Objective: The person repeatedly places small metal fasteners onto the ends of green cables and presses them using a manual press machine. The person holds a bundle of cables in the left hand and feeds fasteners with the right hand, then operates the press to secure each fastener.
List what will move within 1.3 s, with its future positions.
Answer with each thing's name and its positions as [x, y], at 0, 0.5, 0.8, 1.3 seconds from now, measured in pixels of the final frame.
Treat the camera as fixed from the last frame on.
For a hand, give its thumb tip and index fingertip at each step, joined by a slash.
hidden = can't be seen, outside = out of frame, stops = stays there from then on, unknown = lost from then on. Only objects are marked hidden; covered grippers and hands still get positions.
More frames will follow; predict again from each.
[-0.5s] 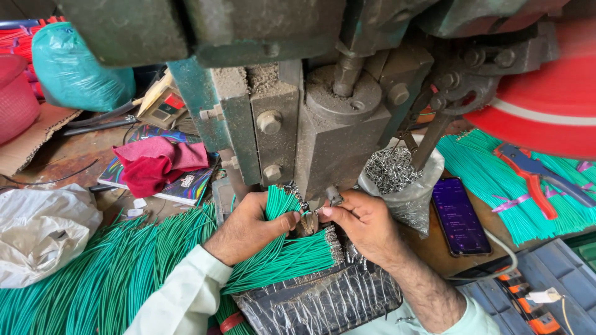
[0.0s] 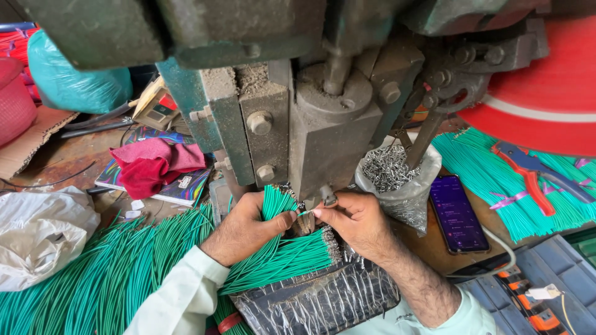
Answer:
small metal fastener: hidden [362, 250] [338, 218] [314, 213]
right hand: [319, 213]/[315, 210] [370, 250]/[366, 242] [349, 220]/[342, 214] [319, 214]/[316, 213]

